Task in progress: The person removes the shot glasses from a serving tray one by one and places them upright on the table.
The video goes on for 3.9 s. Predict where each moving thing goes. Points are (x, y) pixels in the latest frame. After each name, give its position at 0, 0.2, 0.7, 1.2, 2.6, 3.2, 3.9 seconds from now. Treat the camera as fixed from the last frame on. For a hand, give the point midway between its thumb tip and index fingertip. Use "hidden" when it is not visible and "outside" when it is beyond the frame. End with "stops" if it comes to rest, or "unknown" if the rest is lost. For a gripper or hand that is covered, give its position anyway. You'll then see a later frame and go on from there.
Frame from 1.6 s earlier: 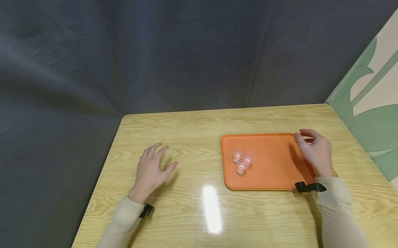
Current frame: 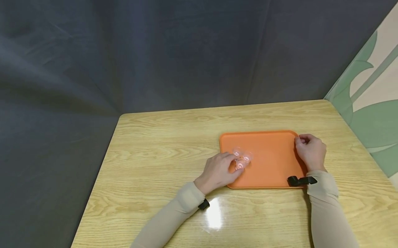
clear shot glass: (240, 165) (240, 165) (241, 165) (239, 165) (215, 158) (185, 155) (147, 149)
left hand: (246, 164) (246, 165) (249, 165) (247, 166) (223, 158) (191, 153) (152, 144)

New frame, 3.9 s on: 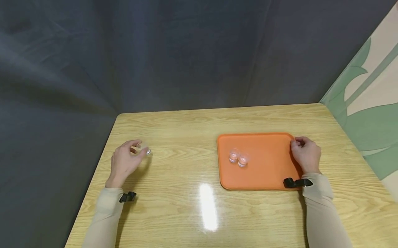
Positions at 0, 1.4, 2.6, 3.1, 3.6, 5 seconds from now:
left hand: (150, 144) (143, 148) (225, 159) (239, 152) stops

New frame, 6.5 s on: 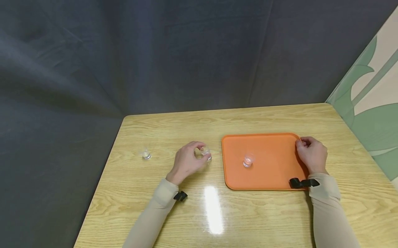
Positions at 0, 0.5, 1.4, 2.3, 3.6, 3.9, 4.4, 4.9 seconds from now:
clear shot glass: (206, 154) (188, 153) (155, 153) stops
left hand: (213, 150) (194, 149) (160, 148) (157, 149) (204, 155) (222, 155) (245, 155) (253, 155)

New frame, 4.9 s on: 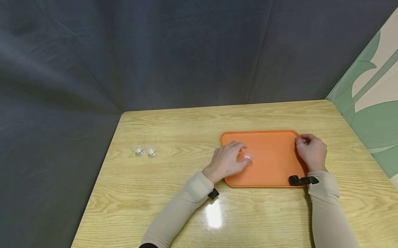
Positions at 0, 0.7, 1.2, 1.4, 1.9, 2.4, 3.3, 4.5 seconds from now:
clear shot glass: (248, 157) (247, 157) (245, 157) (241, 157) (231, 155) (217, 153) (191, 152) (158, 149)
left hand: (253, 152) (256, 155) (252, 157) (249, 156) (238, 154) (224, 151) (198, 150) (163, 146)

